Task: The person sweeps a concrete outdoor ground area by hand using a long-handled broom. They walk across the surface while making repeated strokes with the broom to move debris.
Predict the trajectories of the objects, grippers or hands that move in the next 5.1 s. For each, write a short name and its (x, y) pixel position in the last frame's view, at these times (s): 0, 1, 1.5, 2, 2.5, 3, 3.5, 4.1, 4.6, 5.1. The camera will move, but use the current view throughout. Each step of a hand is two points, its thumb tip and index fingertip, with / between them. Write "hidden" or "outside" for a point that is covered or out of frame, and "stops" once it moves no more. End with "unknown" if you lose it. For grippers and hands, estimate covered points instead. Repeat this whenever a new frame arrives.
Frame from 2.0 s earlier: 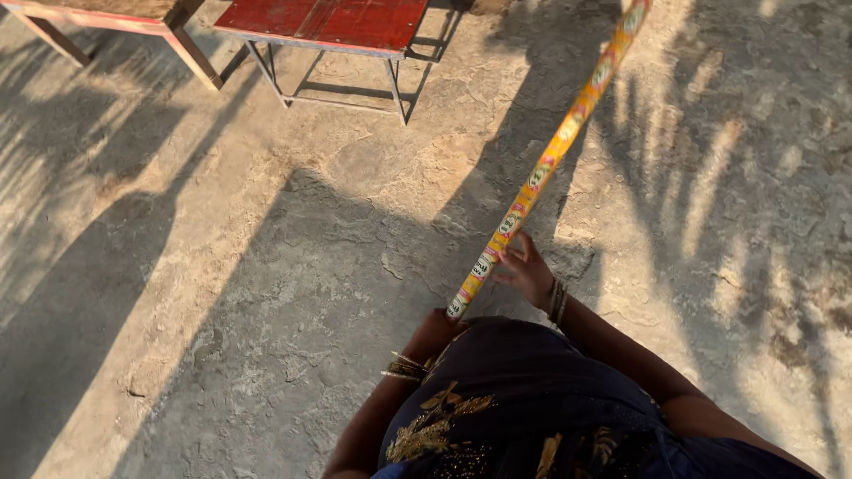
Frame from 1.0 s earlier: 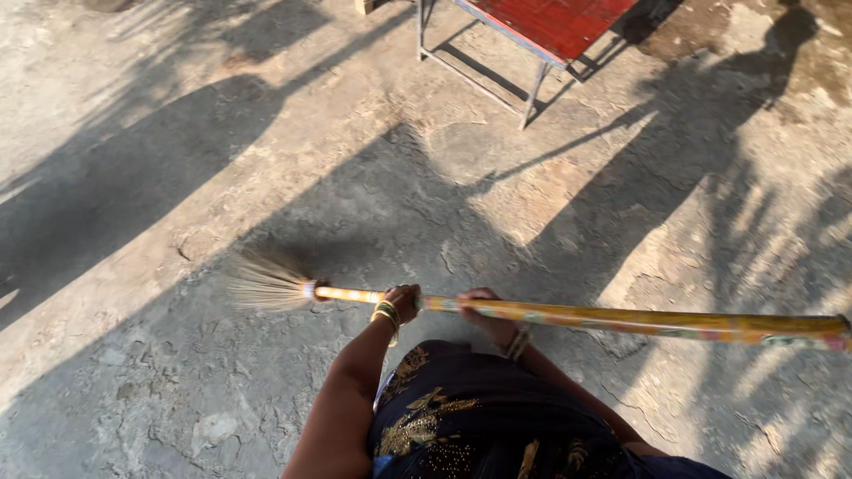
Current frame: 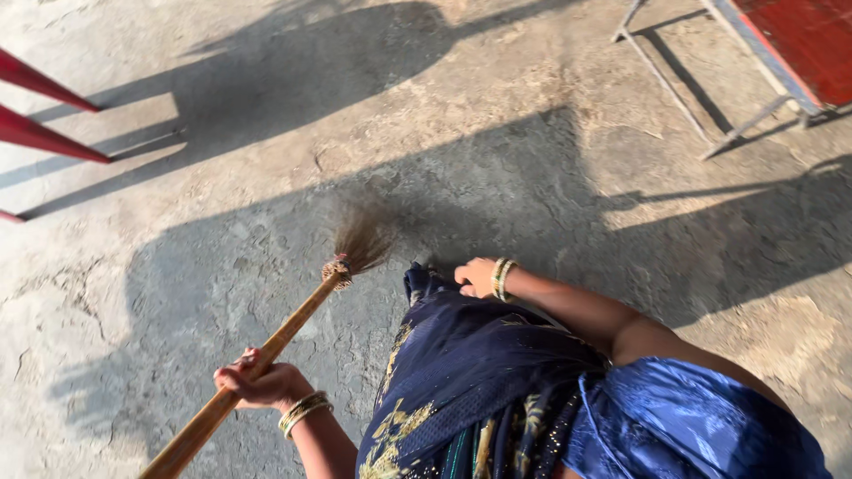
long yellow-handled straw broom: (273, 349) (336, 205) (288, 181) (286, 121) (287, 52) (255, 43) outside outside outside outside
left hand: (215, 374)/(238, 374) (266, 177)/(271, 173) (193, 133)/(193, 127) (188, 58)/(192, 62) outside/(206, 9) outside outside outside outside outside
right hand: (463, 290)/(463, 282) (402, 222)/(404, 221) (374, 208)/(376, 207) (361, 155)/(366, 157) (342, 84)/(341, 78) (311, 83)/(308, 83) (228, 15)/(233, 24) outside outside outside

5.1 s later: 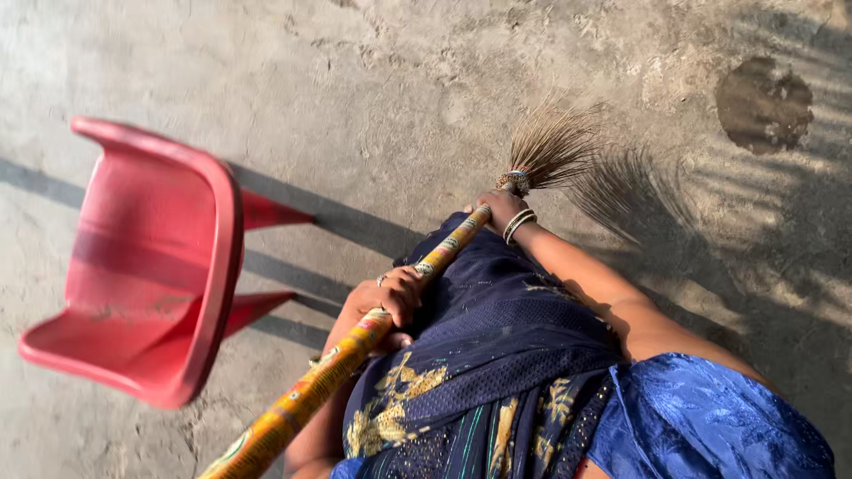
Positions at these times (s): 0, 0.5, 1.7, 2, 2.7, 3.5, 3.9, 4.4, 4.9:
long yellow-handled straw broom: (446, 250) (460, 108) outside outside outside outside outside outside outside
left hand: (414, 344)/(396, 326) (431, 68)/(420, 67) outside outside outside outside outside outside outside
right hand: (485, 215)/(483, 202) (484, 142)/(485, 137) outside outside outside outside outside outside outside

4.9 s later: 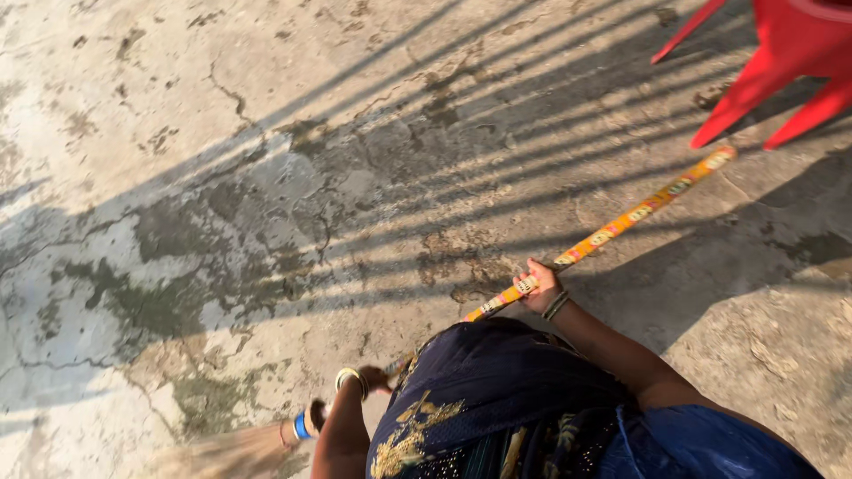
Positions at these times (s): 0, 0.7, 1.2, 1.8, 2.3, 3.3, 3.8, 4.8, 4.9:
long yellow-handled straw broom: (473, 317) (383, 168) (283, 125) (227, 89) (181, 19) outside outside outside outside
left hand: (407, 378)/(393, 365) (383, 234)/(375, 232) (312, 199)/(312, 206) (255, 180)/(258, 185) (229, 112)/(228, 121) (49, 19)/(46, 17) outside outside outside
right hand: (522, 251)/(524, 259) (393, 80)/(393, 82) (243, 37)/(243, 35) outside outside outside outside outside outside

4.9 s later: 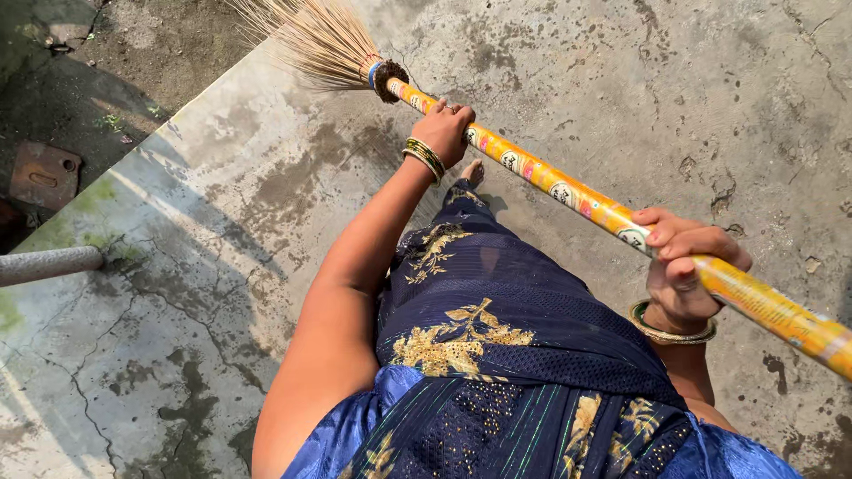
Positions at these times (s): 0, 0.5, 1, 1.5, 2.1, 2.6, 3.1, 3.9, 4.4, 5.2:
long yellow-handled straw broom: (526, 166) (467, 78) outside outside outside outside outside outside outside outside
left hand: (465, 133)/(465, 122) (418, 131)/(414, 123) (385, 2)/outside outside outside outside outside outside outside outside
right hand: (677, 272)/(663, 256) (542, 1)/(539, 3) outside outside outside outside outside outside outside outside

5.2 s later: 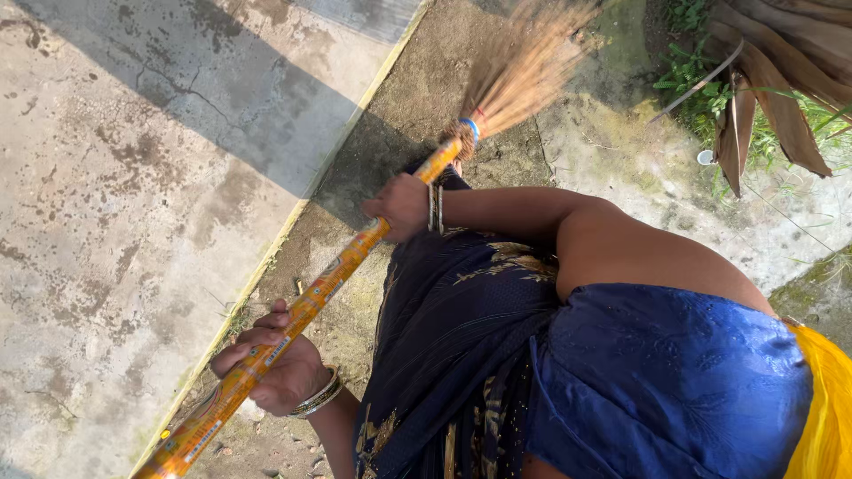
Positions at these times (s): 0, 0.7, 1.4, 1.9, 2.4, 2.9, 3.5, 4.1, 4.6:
long yellow-handled straw broom: (353, 255) (373, 114) (390, 66) (393, 73) (335, 129) (289, 235) (277, 254) (386, 346) (355, 381)
left hand: (252, 393)/(243, 352) (214, 161)/(205, 150) (251, 73)/(239, 57) (369, 65)/(359, 59) (227, 199)/(236, 192) (193, 259)/(195, 257) (222, 338)/(211, 328) (278, 426)/(286, 426) (303, 464)/(302, 462)
right hand: (380, 236)/(382, 214) (399, 129)/(400, 109) (412, 94)/(416, 75) (411, 78)/(405, 54) (392, 94)/(382, 77) (351, 220)/(348, 203) (311, 200)/(301, 188) (427, 307)/(428, 295) (377, 337)/(364, 321)

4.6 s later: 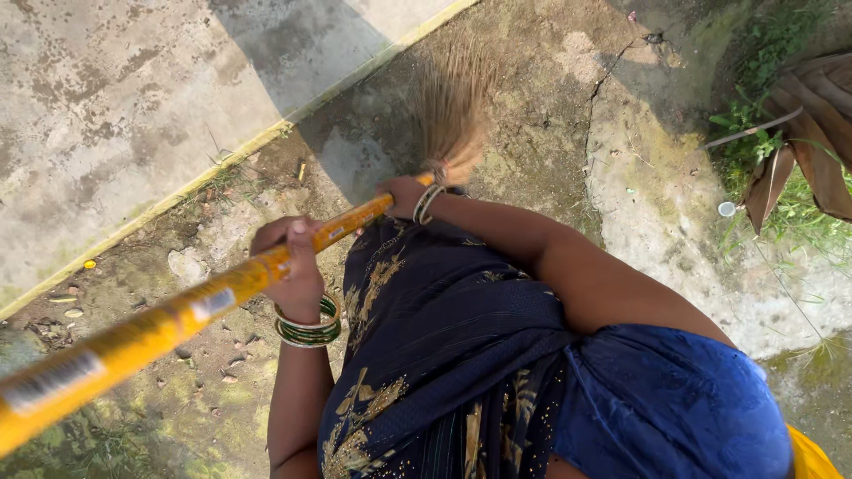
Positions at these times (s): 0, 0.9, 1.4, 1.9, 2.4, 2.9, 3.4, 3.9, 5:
long yellow-handled straw broom: (359, 216) (220, 267) (250, 265) (246, 279) (318, 343) (282, 398) (267, 428) (197, 455) (119, 454)
left hand: (302, 218)/(300, 218) (97, 287)/(95, 282) (131, 324)/(141, 325) (140, 287)/(141, 287) (196, 386)/(208, 382) outside outside outside outside
right hand: (382, 211)/(375, 191) (286, 251)/(270, 238) (310, 224)/(313, 215) (300, 277)/(304, 256) (372, 325)/(373, 310) (307, 353)/(302, 335) (315, 402)/(320, 380) (230, 381)/(215, 374) (185, 406)/(179, 390)

